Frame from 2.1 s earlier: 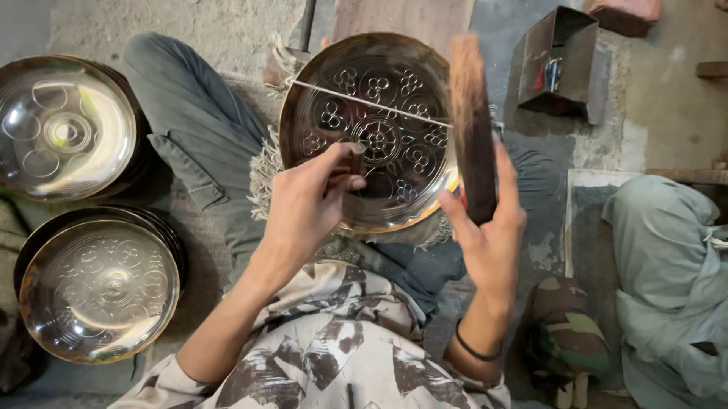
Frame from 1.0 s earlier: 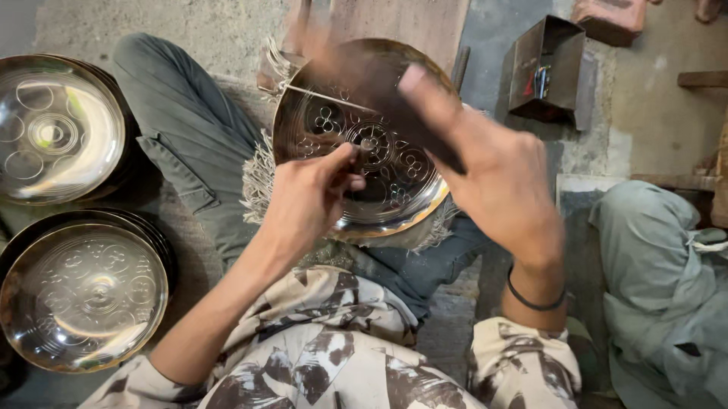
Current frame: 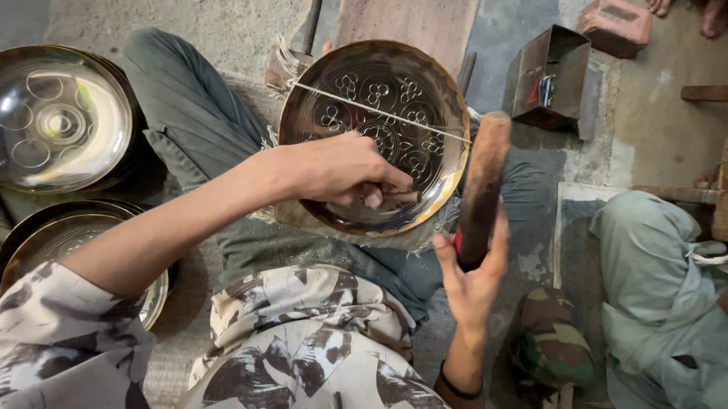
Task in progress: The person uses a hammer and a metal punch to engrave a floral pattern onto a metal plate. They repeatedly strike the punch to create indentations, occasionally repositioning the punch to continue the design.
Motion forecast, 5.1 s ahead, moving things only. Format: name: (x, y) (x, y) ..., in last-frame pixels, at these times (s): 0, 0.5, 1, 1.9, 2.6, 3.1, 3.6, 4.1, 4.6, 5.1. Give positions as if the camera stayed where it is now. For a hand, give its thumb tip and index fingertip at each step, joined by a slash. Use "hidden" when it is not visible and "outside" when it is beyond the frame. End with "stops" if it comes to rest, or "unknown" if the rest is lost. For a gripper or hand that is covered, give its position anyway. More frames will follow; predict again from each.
dark wooden mallet stick: (482, 190) (467, 193) (518, 157) (445, 152) (454, 181) (478, 197) (477, 146) (391, 145) (387, 99) (350, 124)
small metal punch: (400, 197) (401, 200) (385, 161) (398, 176) (392, 161) (392, 186) (380, 166) (335, 151) (319, 154) (321, 155)
left hand: (355, 198)/(388, 193) (374, 203)/(404, 197) (347, 182)/(387, 159) (368, 192)/(396, 174) (365, 183)/(385, 166) (355, 197)/(389, 187) (336, 189)/(383, 164) (317, 178)/(335, 154) (328, 171)/(318, 158) (326, 173)/(322, 153)
right hand: (440, 236)/(496, 200) (436, 235)/(480, 201) (468, 211)/(530, 172) (435, 198)/(462, 161) (431, 231)/(477, 186) (438, 237)/(494, 208) (450, 197)/(503, 146) (428, 192)/(406, 127) (407, 156)/(418, 84) (409, 149)/(379, 85)

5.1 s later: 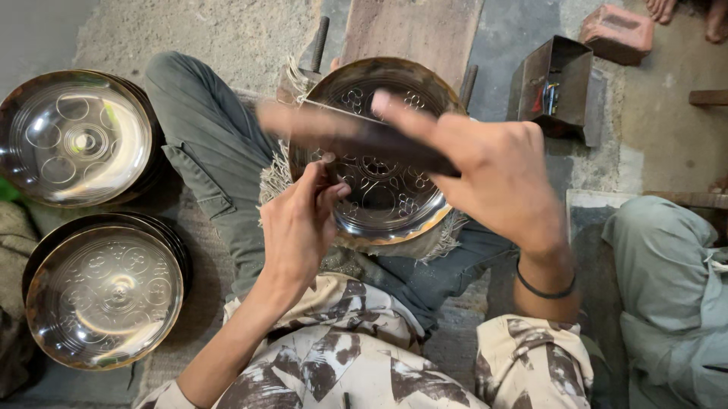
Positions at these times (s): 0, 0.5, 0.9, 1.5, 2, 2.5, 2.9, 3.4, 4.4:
dark wooden mallet stick: (358, 136) (409, 116) (515, 165) (519, 187) hidden hidden hidden hidden (452, 210)
small metal punch: (329, 167) (357, 166) (384, 168) (400, 191) (377, 151) (380, 153) (380, 153) (379, 153) (394, 205)
left hand: (335, 185)/(330, 166) (339, 192)/(354, 170) (352, 190)/(384, 171) (359, 197)/(386, 192) (350, 171)/(379, 151) (366, 173)/(381, 151) (365, 173)/(381, 150) (366, 175)/(380, 151) (350, 204)/(397, 205)
right hand: (416, 159)/(386, 99) (434, 169)/(442, 96) (472, 210)/(510, 183) (480, 224)/(516, 208) (515, 154)/(589, 142) (594, 207)/(597, 180) (675, 265)/(679, 274) (432, 230)/(463, 203) (435, 246)/(474, 218)

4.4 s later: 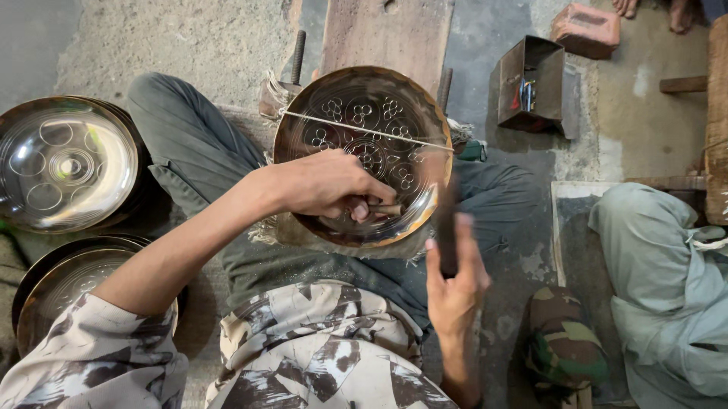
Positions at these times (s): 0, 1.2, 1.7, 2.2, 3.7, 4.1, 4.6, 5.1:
dark wooden mallet stick: (442, 210) (372, 162) (364, 96) (377, 128) (413, 184) (388, 151) (351, 130) (364, 153)
small metal punch: (384, 209) (332, 173) (317, 169) (344, 173) (380, 182) (355, 165) (337, 172) (338, 171)
left hand: (341, 211)/(388, 209) (319, 197)/(328, 155) (323, 190)/(318, 171) (318, 205)/(345, 173) (345, 198)/(380, 177) (334, 190)/(355, 171) (320, 202)/(335, 172) (328, 195)/(335, 161)
right hand: (429, 246)/(464, 216) (417, 196)/(397, 138) (383, 144)/(394, 80) (404, 178)/(394, 116) (428, 219)/(444, 170) (420, 175)/(420, 117) (391, 159)/(367, 92) (411, 177)/(376, 122)

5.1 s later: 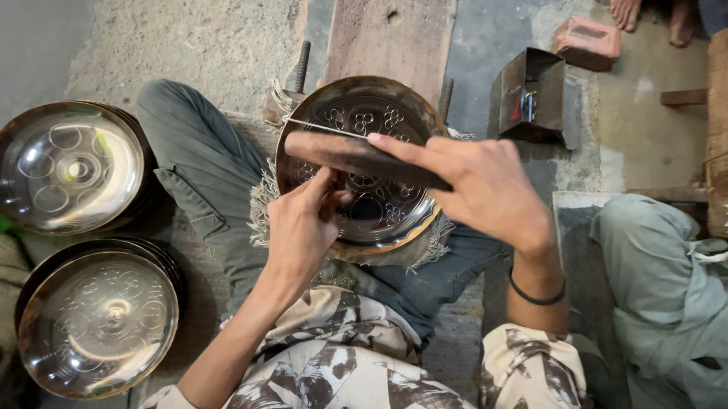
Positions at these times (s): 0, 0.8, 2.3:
dark wooden mallet stick: (366, 160) (354, 152) (473, 160)
small metal punch: (340, 178) (336, 178) (280, 175)
left hand: (330, 201)/(338, 168) (340, 193)/(336, 181) (301, 192)/(297, 180)
right hand: (413, 185)/(378, 130) (412, 163)/(360, 115) (437, 209)/(464, 192)

